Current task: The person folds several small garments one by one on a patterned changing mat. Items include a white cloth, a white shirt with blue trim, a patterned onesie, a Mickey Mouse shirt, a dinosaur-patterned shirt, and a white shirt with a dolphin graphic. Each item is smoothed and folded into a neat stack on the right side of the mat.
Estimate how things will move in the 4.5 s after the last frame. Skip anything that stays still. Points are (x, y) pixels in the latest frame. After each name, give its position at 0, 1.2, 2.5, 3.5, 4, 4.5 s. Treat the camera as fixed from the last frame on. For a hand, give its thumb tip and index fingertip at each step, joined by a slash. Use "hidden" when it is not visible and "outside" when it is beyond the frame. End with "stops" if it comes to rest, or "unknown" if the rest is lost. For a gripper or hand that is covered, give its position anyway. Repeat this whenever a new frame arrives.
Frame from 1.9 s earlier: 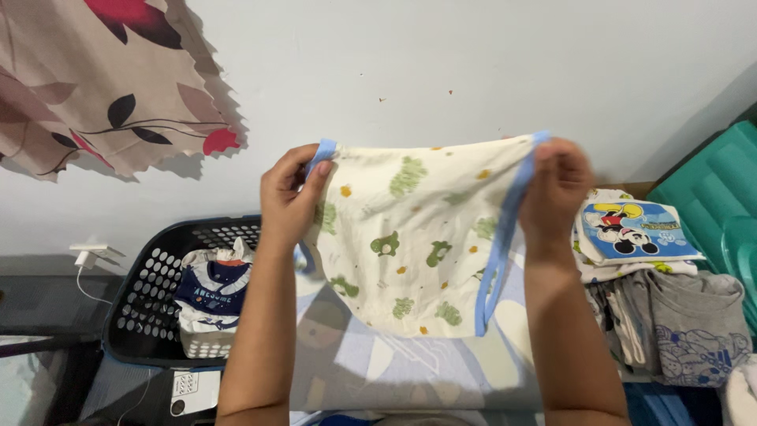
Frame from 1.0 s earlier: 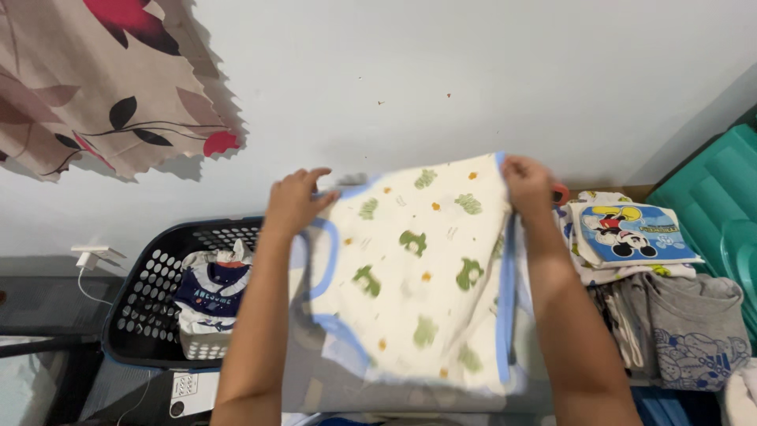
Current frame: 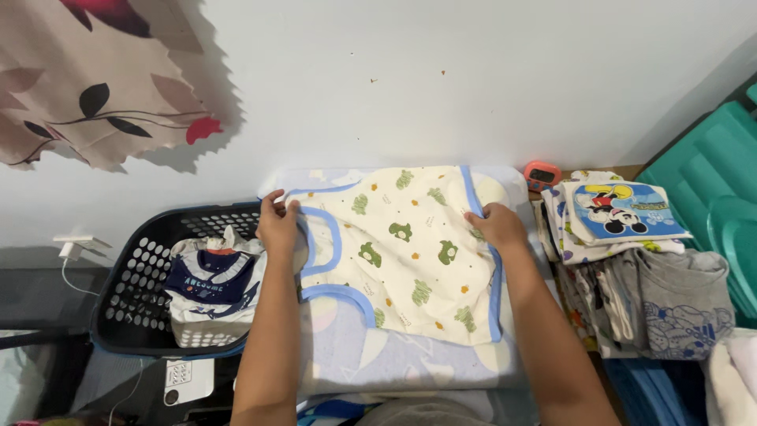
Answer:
cream dinosaur-print tank top with blue trim: (402, 251) (406, 254) (401, 234) stops
left hand: (297, 201)/(283, 191) (373, 331)/(368, 295) (376, 252)/(366, 250) (310, 290)/(311, 277) (311, 259)/(309, 251) (372, 255)/(362, 244)
right hand: (467, 216)/(486, 218) (488, 273)/(492, 227) (470, 247)/(479, 251) (478, 244)/(488, 248) (472, 241)/(481, 244) (474, 239)/(482, 236)

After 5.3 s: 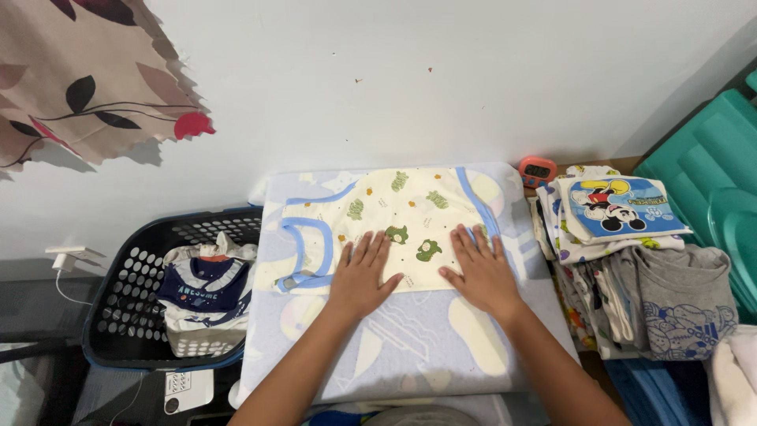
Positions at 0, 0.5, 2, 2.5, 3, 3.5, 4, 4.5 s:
cream dinosaur-print tank top with blue trim: (396, 234) (396, 243) (403, 251) (398, 256) stops
left hand: (399, 276)/(385, 237) (405, 231)/(398, 204) (360, 228)/(363, 216) (357, 263)/(361, 255) (350, 269)/(353, 264) (353, 275)/(358, 264) (408, 248)/(394, 218) (351, 241)/(336, 214)
right hand: (441, 270)/(455, 232) (399, 233)/(400, 208) (469, 213)/(467, 201) (484, 260)/(476, 253) (471, 271)/(466, 259) (471, 278)/(475, 273) (414, 247)/(422, 218) (450, 238)/(473, 212)

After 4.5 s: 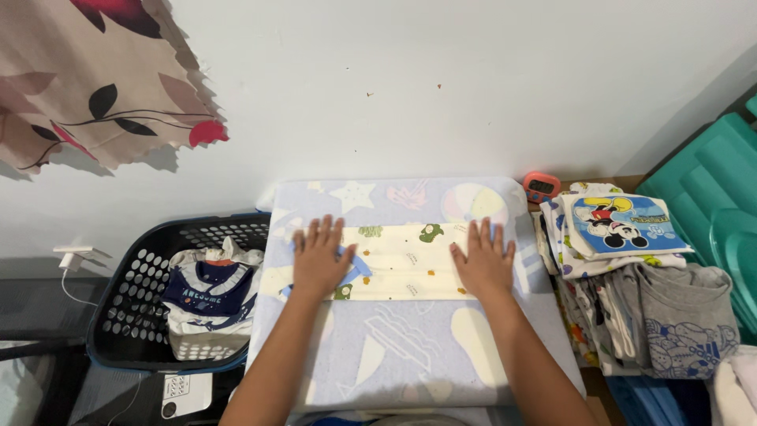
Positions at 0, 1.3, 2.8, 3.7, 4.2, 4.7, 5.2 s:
cream dinosaur-print tank top with blue trim: (400, 263) (397, 265) (396, 241) (400, 243) (404, 239) (402, 257) (398, 257)
left hand: (354, 246)/(339, 219) (365, 254)/(359, 243) (392, 260)/(383, 232) (362, 195)/(350, 183) (368, 185)/(359, 182) (354, 264)/(358, 256) (348, 264)/(350, 254)
right hand: (451, 246)/(475, 221) (474, 267)/(475, 258) (412, 263)/(414, 235) (462, 184)/(475, 183) (457, 181)/(466, 178) (486, 270)/(484, 259) (482, 279)/(478, 269)

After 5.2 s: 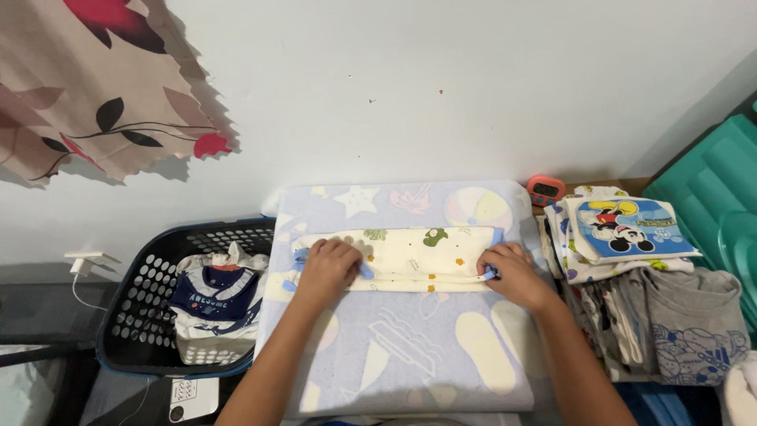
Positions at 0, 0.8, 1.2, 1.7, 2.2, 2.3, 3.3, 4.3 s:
cream dinosaur-print tank top with blue trim: (402, 260) (403, 258) (403, 259) (397, 260) (373, 259) (374, 260) (398, 266) (368, 268)
left hand: (353, 268)/(355, 259) (397, 250)/(399, 226) (396, 266)/(390, 235) (383, 254)/(369, 222) (387, 265)/(379, 223) (384, 262)/(380, 223) (429, 276)/(422, 243) (380, 274)/(356, 233)
right hand: (488, 282)/(484, 272) (435, 248)/(425, 231) (444, 256)/(463, 225) (473, 250)/(486, 216) (395, 257)/(393, 232) (412, 245)/(408, 231) (439, 253)/(431, 220) (380, 247)/(373, 232)

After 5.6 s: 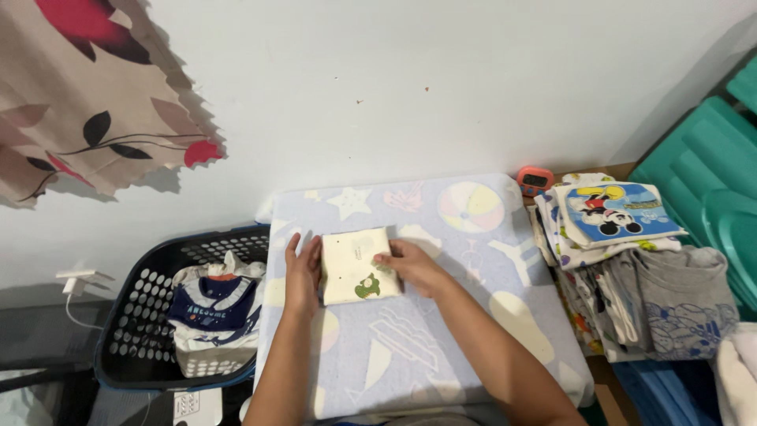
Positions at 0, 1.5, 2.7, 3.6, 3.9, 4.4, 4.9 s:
cream dinosaur-print tank top with blue trim: (358, 265) (610, 209) hidden (626, 206) stops
white dolphin tank top with gray trim: (213, 340) hidden (204, 336) (210, 259) (243, 252) (373, 213) (418, 215)
left hand: (304, 246)/(295, 234) (571, 227)/(545, 186) (257, 310)/(246, 304) (187, 251)/(179, 244) (222, 181)/(237, 177) (401, 233)/(376, 193) (281, 162)/(281, 153)
right hand: (374, 258)/(376, 250) (562, 194)/(574, 167) (376, 243)/(370, 227) (377, 242)/(370, 231) (358, 238)/(350, 213) (411, 187)/(399, 193) (540, 119)/(540, 115)

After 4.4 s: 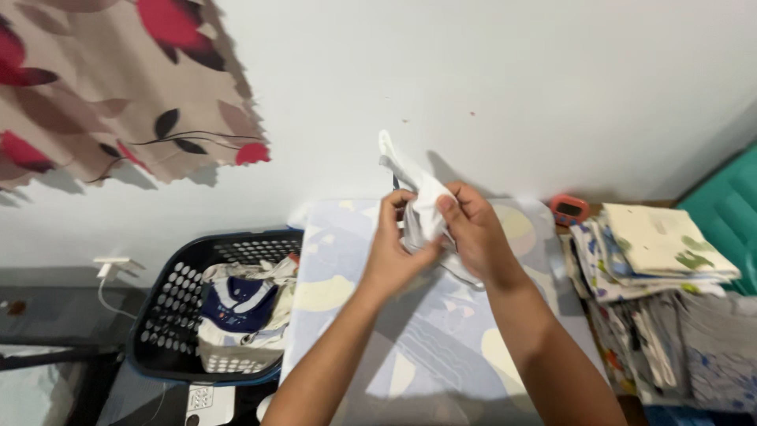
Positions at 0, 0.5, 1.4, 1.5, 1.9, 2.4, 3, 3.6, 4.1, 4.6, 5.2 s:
white dolphin tank top with gray trim: (428, 215) (456, 221) (441, 291) (441, 292) (442, 281) (437, 285) (442, 280) (440, 281) stops
left hand: (435, 242)/(412, 201) (322, 166)/(322, 158) (351, 236)/(345, 235) (370, 237)/(364, 235) (364, 233)/(355, 226) (388, 240)/(390, 223) (438, 261)/(420, 227) (445, 253)/(437, 231) (425, 212)/(413, 207) (454, 256)/(441, 225) (332, 223)/(329, 228)
right hand: (448, 198)/(434, 203) (578, 141)/(578, 137) (516, 236)/(518, 228) (507, 229)/(513, 216) (512, 216)/(505, 212) (473, 234)/(468, 218) (473, 240)/(485, 217) (476, 226)/(490, 204) (471, 227)/(485, 204) (473, 227)/(487, 204) (436, 238)/(430, 226)

